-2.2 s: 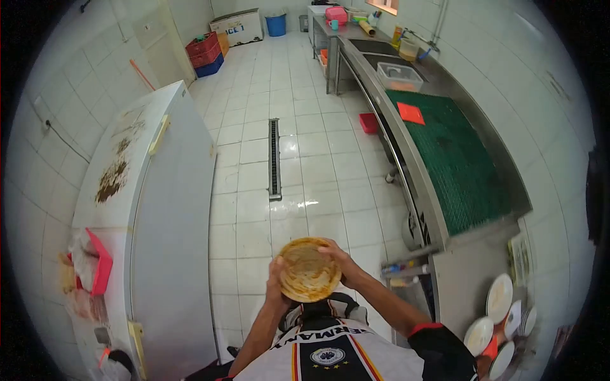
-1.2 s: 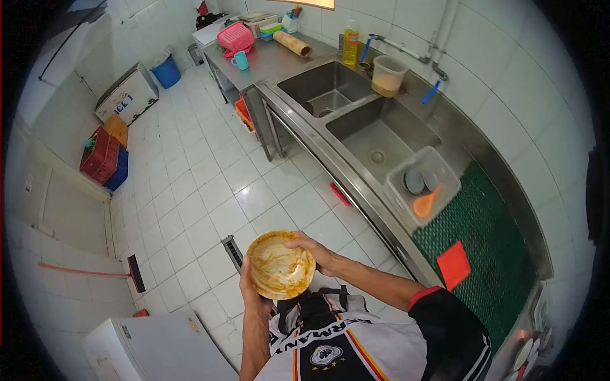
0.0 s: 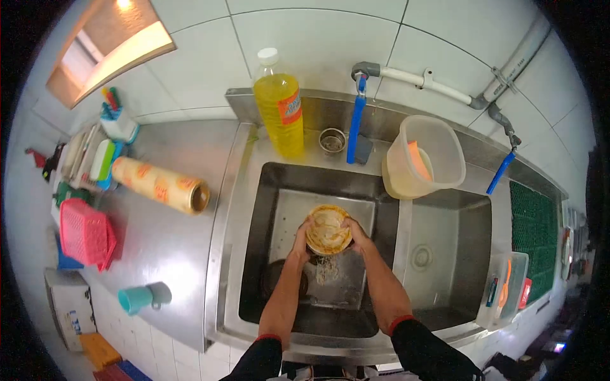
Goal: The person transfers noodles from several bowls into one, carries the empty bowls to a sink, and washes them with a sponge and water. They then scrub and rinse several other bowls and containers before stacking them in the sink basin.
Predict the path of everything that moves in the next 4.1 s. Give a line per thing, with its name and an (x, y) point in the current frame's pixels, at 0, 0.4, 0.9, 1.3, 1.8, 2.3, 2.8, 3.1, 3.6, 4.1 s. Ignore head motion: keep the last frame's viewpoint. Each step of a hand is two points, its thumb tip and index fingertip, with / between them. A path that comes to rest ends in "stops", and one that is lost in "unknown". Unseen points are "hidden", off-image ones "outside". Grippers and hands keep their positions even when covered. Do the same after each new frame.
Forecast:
white rooster-pattern bowl: (328, 230) (326, 212) (326, 212) (326, 212) (326, 212) (326, 212) (332, 216) (337, 216) (338, 217) (325, 243)
orange sponge: (417, 160) (417, 160) (417, 160) (417, 160) (417, 160) (417, 160) (427, 164) (425, 159) (444, 144) (332, 233)
left hand: (312, 217)/(318, 217) (317, 202)/(308, 204) (341, 177)/(351, 179) (343, 205)/(348, 207) (336, 200)/(348, 199) (336, 211)/(330, 205) (322, 223)/(307, 212) (328, 217)/(322, 201) (334, 209)/(337, 195) (319, 223)/(312, 230)
right hand: (341, 224)/(338, 222) (378, 123)/(387, 124) (361, 73)/(362, 70) (349, 192)/(348, 191) (344, 198)/(340, 200) (342, 205)/(335, 202) (417, 170)/(409, 159) (416, 161)/(413, 146) (445, 152)/(444, 130) (326, 254)/(327, 231)

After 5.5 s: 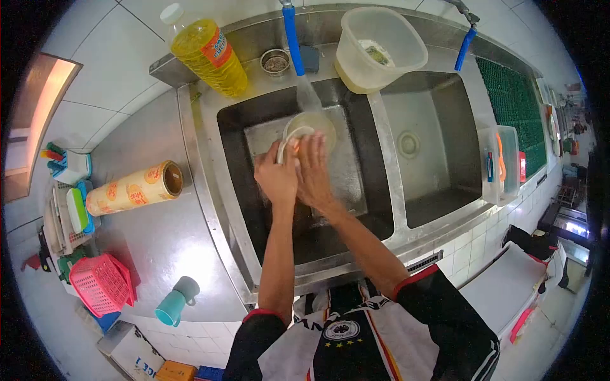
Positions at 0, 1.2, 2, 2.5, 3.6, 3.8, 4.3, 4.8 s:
white rooster-pattern bowl: (297, 160) (333, 160) (328, 156) (312, 150) (314, 148) (328, 159) (332, 152) (323, 140)
orange sponge: (296, 147) (321, 163) (296, 142) hidden hidden hidden (331, 169) (352, 119)
left hand: (289, 143)/(278, 143) (296, 147)/(311, 149) (274, 151)/(304, 145) (278, 141)/(294, 140) (302, 133)/(302, 143) (305, 139)/(307, 146) (310, 126)/(321, 137) (285, 139)/(304, 127)
right hand: (295, 169)/(300, 141) (320, 174)/(312, 156) (297, 158)/(295, 151) (301, 169)/(296, 160) (313, 174)/(306, 157) (317, 169)/(310, 146) (338, 174)/(326, 162) (340, 131)/(337, 117)

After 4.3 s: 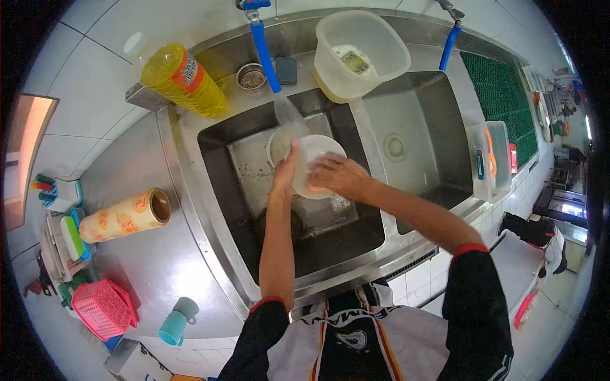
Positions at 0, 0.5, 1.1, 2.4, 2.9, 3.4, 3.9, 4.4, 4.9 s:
white rooster-pattern bowl: (316, 166) (306, 157) (298, 167) (312, 185) (286, 149) (307, 164) (359, 161) (404, 178) (406, 184)
orange sponge: (315, 184) (333, 134) (299, 128) (304, 148) (342, 115) (300, 162) (374, 187) (358, 58) (366, 65)
left hand: (292, 141)/(304, 150) (267, 159)/(286, 144) (282, 178)/(286, 170) (292, 188)/(295, 176) (238, 160)/(263, 133) (275, 166)/(288, 160) (342, 149)/(341, 144) (408, 175)/(403, 162) (295, 169)/(283, 176)
right hand: (323, 189)/(310, 177) (320, 148)/(317, 133) (302, 137)/(295, 130) (301, 170)/(294, 158) (342, 120)/(338, 114) (310, 184)/(295, 175) (377, 189)/(364, 181) (370, 61)/(353, 48) (358, 85)/(344, 80)

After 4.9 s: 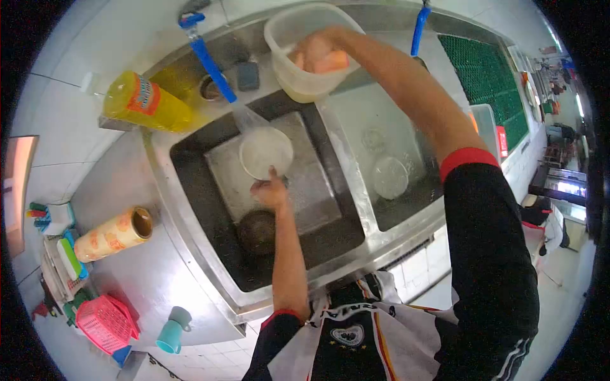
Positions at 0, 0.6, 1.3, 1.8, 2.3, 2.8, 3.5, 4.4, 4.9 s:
white rooster-pattern bowl: (266, 153) (267, 146) (263, 197) (272, 188) (290, 194) (297, 176) (293, 182) (260, 166) (255, 165)
orange sponge: (326, 61) (354, 66) (274, 186) (265, 198) (276, 170) hidden hidden (288, 120) (272, 193)
left hand: (269, 173)/(257, 182) (266, 153)/(255, 148) (249, 180)/(242, 190) (246, 169)/(252, 177) (263, 171)/(270, 178) (260, 169)/(277, 162) (265, 171)/(272, 165) (219, 185)/(237, 168) (229, 187)/(239, 167)
right hand: (318, 83)/(305, 79) (334, 55)/(331, 31) (272, 215)/(262, 199) (273, 205)/(261, 194) (286, 193)/(276, 176) (284, 211)/(269, 182) (295, 182)/(273, 163) (272, 128)/(269, 118) (262, 214)/(255, 182)

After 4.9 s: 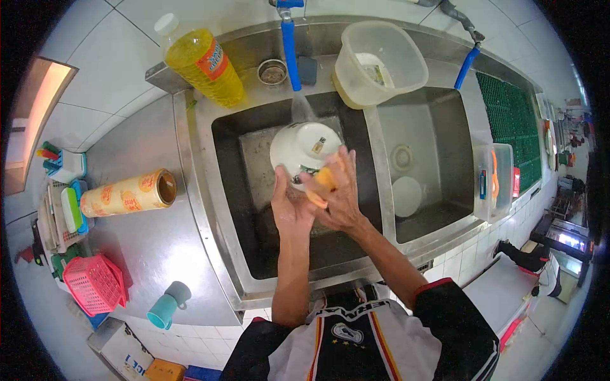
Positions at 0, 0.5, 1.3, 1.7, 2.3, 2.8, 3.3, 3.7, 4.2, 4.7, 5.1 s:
white rooster-pattern bowl: (306, 155) (316, 167) (324, 196) (306, 202) (322, 218) (347, 216) (423, 184) (412, 194) stops
white rooster-pattern bowl: (301, 145) (301, 145) (301, 145) (301, 145) (301, 145) (301, 145) (301, 145) (304, 147) (307, 148) (323, 168) (310, 179)
orange sponge: (322, 184) (373, 147) (319, 9) (318, 106) (316, 194) (338, 188) (443, 179) (430, 177) (387, 182) (324, 189) (314, 184)
left hand: (278, 169)/(289, 154) (273, 168)/(293, 152) (296, 215)/(295, 184) (284, 224)/(279, 191) (298, 221)/(301, 199) (328, 205)/(337, 186) (359, 163)/(353, 157) (297, 163)/(283, 161) (303, 153)/(299, 142) (308, 160)/(305, 159) (294, 157)/(295, 168)
right hand: (308, 202)/(308, 170) (375, 144)/(361, 141) (303, 23)/(326, 13) (281, 0)/outside (312, 202)/(302, 186) (352, 191)/(349, 177) (441, 180)/(443, 173) (432, 178)/(434, 169) (371, 88)/(370, 79) (329, 188)/(326, 166) (316, 194)/(310, 172)

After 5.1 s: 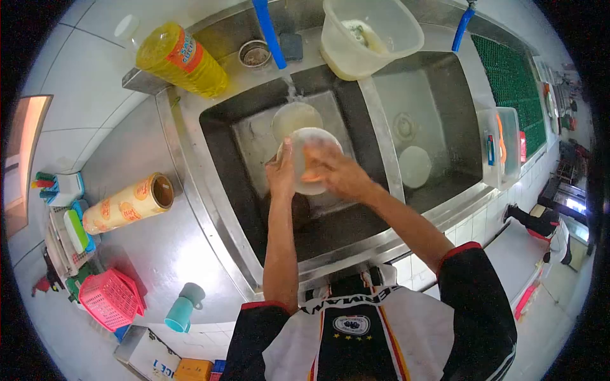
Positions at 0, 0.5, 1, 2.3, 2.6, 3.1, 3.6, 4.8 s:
white rooster-pattern bowl: (310, 160) (294, 154) (299, 126) (295, 157) (297, 166) (290, 167) (280, 157) (303, 190)
orange sponge: (314, 165) (325, 166) (309, 133) (310, 165) (317, 179) (303, 184) (299, 134) (321, 216)
left hand: (289, 140)/(292, 150) (278, 141)/(272, 141) (284, 125)/(279, 120) (279, 159)/(275, 148) (278, 162)/(272, 161) (272, 154)/(261, 153) (261, 146)/(256, 150) (289, 156)/(302, 157)
right hand: (317, 175)/(308, 153) (330, 170)/(318, 152) (319, 146)/(310, 125) (316, 187)/(299, 173) (321, 201)/(300, 174) (314, 207)/(295, 188) (300, 152)/(300, 115) (328, 208)/(320, 202)

